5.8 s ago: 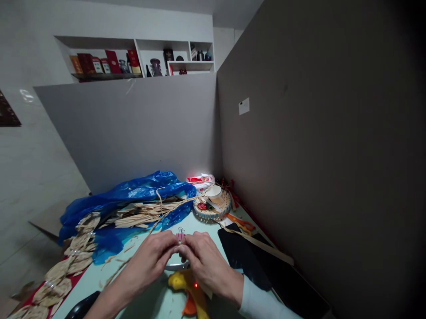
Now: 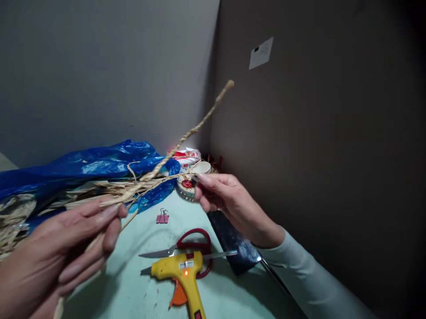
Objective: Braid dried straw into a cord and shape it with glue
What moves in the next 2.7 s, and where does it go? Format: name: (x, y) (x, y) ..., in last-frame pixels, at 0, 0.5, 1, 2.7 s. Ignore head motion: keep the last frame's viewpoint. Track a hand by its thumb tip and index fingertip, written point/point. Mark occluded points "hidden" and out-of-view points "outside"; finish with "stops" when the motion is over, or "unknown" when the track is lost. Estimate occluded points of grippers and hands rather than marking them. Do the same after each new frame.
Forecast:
twisted dried straw cord: hidden hidden (104, 178) (125, 187)
red-handled scissors: (178, 247) (178, 247) (171, 253) hidden
right hand: (199, 172)/(197, 201) (198, 248)/(191, 249) (188, 252)/(187, 249) unknown

